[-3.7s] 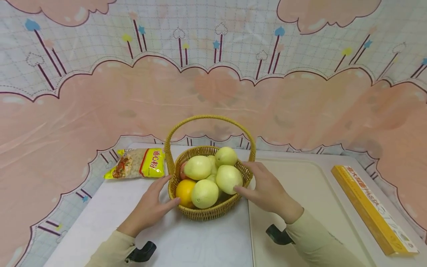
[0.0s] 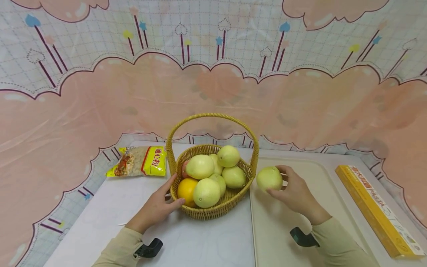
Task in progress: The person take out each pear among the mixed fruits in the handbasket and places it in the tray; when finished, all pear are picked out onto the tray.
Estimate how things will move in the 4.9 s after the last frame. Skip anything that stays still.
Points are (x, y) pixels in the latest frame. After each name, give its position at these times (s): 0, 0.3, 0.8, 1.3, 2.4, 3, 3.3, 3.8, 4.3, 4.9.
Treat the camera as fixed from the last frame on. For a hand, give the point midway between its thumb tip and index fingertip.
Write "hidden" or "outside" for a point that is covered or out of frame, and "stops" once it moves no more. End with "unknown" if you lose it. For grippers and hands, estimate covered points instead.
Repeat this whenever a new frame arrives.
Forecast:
pale green pear: (269, 179) (269, 178) (266, 174) (265, 170) (262, 166) (260, 163) stops
right hand: (267, 178) (266, 177) (264, 173) (261, 169) (259, 162) (256, 159) (256, 158) (256, 155) (264, 155) (260, 167)

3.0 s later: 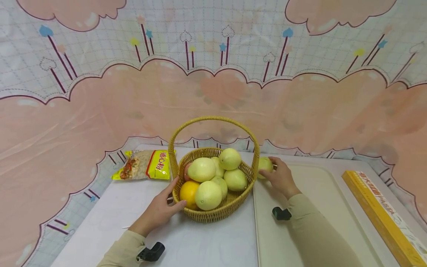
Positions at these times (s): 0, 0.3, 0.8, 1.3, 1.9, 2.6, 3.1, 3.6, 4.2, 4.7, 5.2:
pale green pear: (208, 196) (208, 196) (208, 196) (208, 196) (208, 196) (208, 196) (208, 196) (208, 196) (211, 194) (221, 192) (248, 194)
right hand: (260, 163) (260, 162) (260, 160) (268, 159) (264, 172) (220, 193) (206, 196) (201, 196) (203, 193) (215, 193) (241, 193)

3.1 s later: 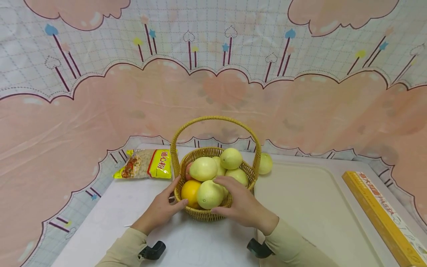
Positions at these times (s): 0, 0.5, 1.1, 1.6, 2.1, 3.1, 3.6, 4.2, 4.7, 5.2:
pale green pear: (210, 194) (209, 195) (213, 193) (223, 191) (249, 193) (294, 188) (302, 182) (304, 176) (302, 174) (302, 173)
right hand: (208, 195) (202, 195) (205, 192) (217, 192) (243, 192) (288, 184) (298, 176) (300, 168) (299, 164) (301, 163)

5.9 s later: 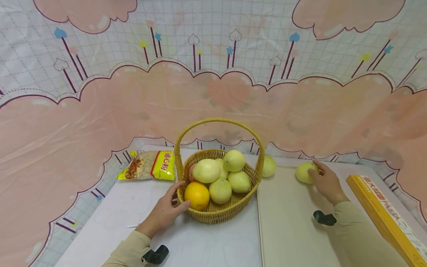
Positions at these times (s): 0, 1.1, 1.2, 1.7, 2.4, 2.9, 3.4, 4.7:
right hand: (307, 164) (307, 166) (307, 167) (309, 165) (304, 163) (289, 163) (270, 168) (204, 171)

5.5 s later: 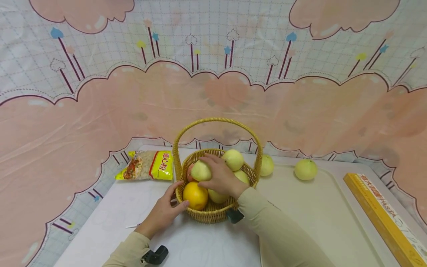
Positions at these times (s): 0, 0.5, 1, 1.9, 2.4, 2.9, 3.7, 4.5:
pale green pear: (204, 171) (204, 173) (207, 175) (222, 183) (236, 189) (255, 190) (275, 190) (278, 186)
right hand: (195, 170) (195, 172) (199, 173) (213, 180) (227, 187) (249, 186) (268, 185) (273, 180)

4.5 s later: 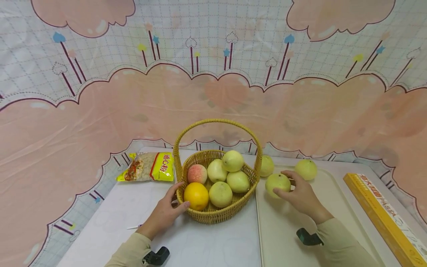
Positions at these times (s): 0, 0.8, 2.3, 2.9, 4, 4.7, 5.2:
pale green pear: (278, 186) (272, 188) (267, 185) stops
right hand: (273, 180) (268, 183) (266, 181) (268, 180) (246, 182) (226, 165) (225, 159)

